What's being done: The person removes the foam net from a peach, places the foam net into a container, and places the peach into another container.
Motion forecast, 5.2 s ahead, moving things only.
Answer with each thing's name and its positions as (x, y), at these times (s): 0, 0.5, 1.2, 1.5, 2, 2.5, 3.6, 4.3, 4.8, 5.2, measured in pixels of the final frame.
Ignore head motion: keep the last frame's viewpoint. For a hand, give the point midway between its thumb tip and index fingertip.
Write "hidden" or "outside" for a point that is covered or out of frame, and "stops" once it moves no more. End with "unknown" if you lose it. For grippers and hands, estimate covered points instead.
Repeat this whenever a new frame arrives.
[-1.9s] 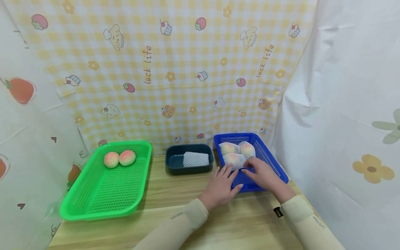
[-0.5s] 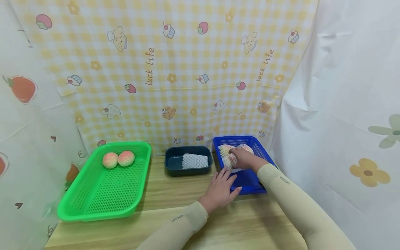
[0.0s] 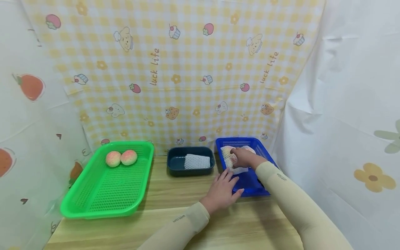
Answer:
yellow-pink peach: (233, 162) (233, 162) (231, 164) (232, 163) (234, 157) (228, 159) (190, 175) (188, 189) stops
white foam net: (234, 163) (234, 163) (231, 165) (232, 163) (234, 157) (228, 159) (190, 175) (188, 190) stops
left hand: (240, 185) (239, 185) (239, 186) (239, 186) (238, 185) (209, 175) (172, 175) (172, 178) (173, 180) (172, 181)
right hand: (229, 161) (228, 165) (228, 167) (229, 164) (233, 156) (225, 159) (188, 176) (184, 190) stops

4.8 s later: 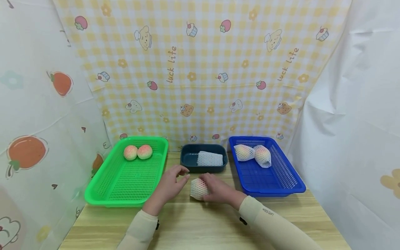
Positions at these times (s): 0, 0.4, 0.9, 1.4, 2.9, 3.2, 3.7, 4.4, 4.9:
yellow-pink peach: (200, 188) (200, 188) (201, 188) (201, 188) (204, 178) (206, 177) (206, 180) (204, 181) (202, 182)
white foam net: (200, 189) (200, 189) (203, 189) (203, 189) (205, 178) (207, 177) (206, 180) stops
left hand: (186, 176) (186, 176) (186, 176) (186, 177) (184, 176) (189, 178) (195, 182) stops
right hand: (197, 189) (197, 188) (204, 178) (208, 175) (201, 179) (203, 177) (202, 180) (199, 183) (199, 183)

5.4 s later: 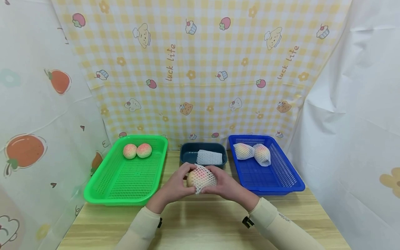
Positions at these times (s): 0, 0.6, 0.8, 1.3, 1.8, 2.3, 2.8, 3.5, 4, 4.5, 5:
yellow-pink peach: (198, 179) (194, 179) (193, 180) (192, 180) (190, 180) (185, 177) (181, 177) (178, 176) (175, 177) stops
white foam net: (203, 178) (204, 178) (203, 177) (206, 180) (207, 179) (201, 156) (196, 143) (193, 137) (190, 155) (191, 158) (192, 158)
left hand: (196, 180) (195, 180) (193, 180) (195, 180) (192, 179) (186, 176) (182, 176) (179, 175) (176, 177) stops
right hand: (199, 181) (203, 183) (204, 184) (203, 180) (205, 181) (205, 157) (202, 146) (199, 139) (193, 155) (193, 162) (194, 162)

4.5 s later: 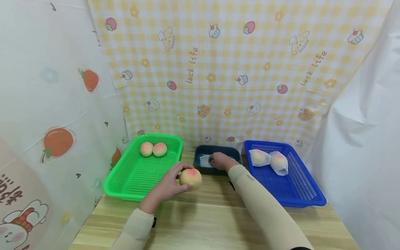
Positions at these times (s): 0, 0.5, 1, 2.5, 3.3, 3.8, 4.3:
yellow-pink peach: (191, 178) (188, 178) (188, 177) (192, 177) (192, 176) (175, 165) (158, 153)
left hand: (191, 178) (189, 178) (189, 177) (192, 176) (191, 174) (173, 163) (155, 151)
right hand: (207, 164) (208, 164) (208, 159) (224, 181) (225, 184) (224, 187) (225, 189)

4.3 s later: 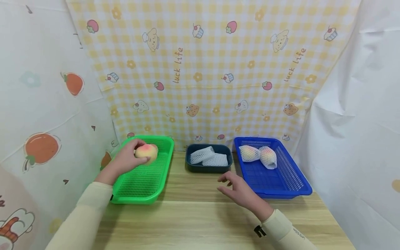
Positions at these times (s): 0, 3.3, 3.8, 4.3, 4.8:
yellow-pink peach: (147, 153) hidden (133, 162) stops

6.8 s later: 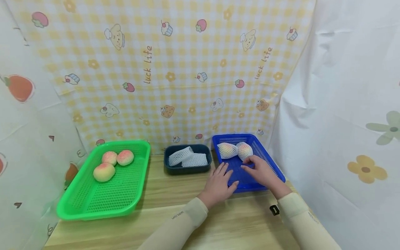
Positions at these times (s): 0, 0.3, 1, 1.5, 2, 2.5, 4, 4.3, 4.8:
peach in white foam net: (245, 151) (245, 151) (245, 151) (245, 151) (245, 151) (243, 151) (243, 149) (242, 147) (238, 146)
right hand: (241, 166) (241, 161) (241, 152) (242, 149) (242, 146) (240, 150) (243, 147) (243, 145) (238, 146)

